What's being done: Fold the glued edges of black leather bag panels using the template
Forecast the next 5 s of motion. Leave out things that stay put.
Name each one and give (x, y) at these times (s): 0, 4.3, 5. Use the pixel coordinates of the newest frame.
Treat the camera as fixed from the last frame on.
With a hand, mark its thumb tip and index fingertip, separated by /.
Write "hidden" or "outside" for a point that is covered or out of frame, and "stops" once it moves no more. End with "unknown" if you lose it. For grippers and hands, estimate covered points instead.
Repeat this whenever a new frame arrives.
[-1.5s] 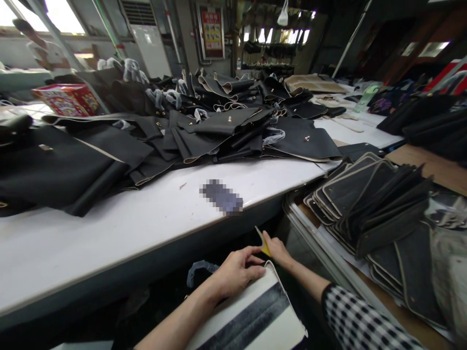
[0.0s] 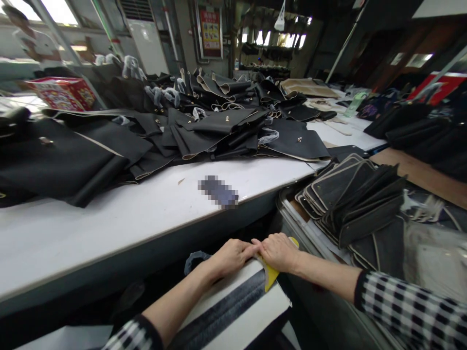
yellow template tool with curved notch: (273, 270) (276, 258) (200, 276)
black leather bag with white striped bottom: (226, 311) (270, 278) (214, 311)
left hand: (260, 249)/(256, 263) (269, 259)/(266, 252) (164, 294)/(176, 297)
right hand: (255, 242)/(266, 252) (270, 275)/(271, 264) (179, 266)/(198, 264)

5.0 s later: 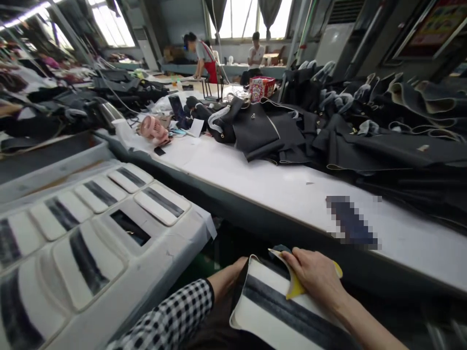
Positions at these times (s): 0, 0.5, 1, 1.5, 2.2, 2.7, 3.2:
yellow template tool with curved notch: (296, 278) (267, 257) (262, 260) (264, 262) (272, 269) (284, 239) (285, 236)
black leather bag with white striped bottom: (292, 319) (282, 306) (280, 304) (287, 306) (296, 310) hidden hidden
right hand: (285, 252)/(297, 266) (248, 236)/(261, 245) (239, 241)/(254, 246) (238, 246)/(253, 248) (243, 250)/(257, 253) (249, 267)/(262, 263) (252, 260)/(258, 263)

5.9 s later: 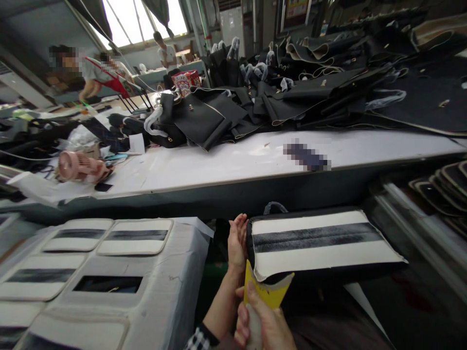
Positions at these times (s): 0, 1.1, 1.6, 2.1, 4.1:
yellow template tool with curved notch: (263, 297) (272, 286) (276, 277) (287, 276) (356, 144)
black leather bag with white striped bottom: (321, 239) (326, 235) (327, 235) (332, 236) (318, 240)
left hand: (236, 217)/(248, 211) (254, 218)/(261, 216) (254, 217)/(260, 216) (276, 217)/(269, 215) (253, 230)/(249, 223)
right hand: (254, 283)/(238, 294) (257, 277)/(246, 299) (257, 276)/(250, 304) (265, 271)/(260, 301) (358, 188)/(352, 188)

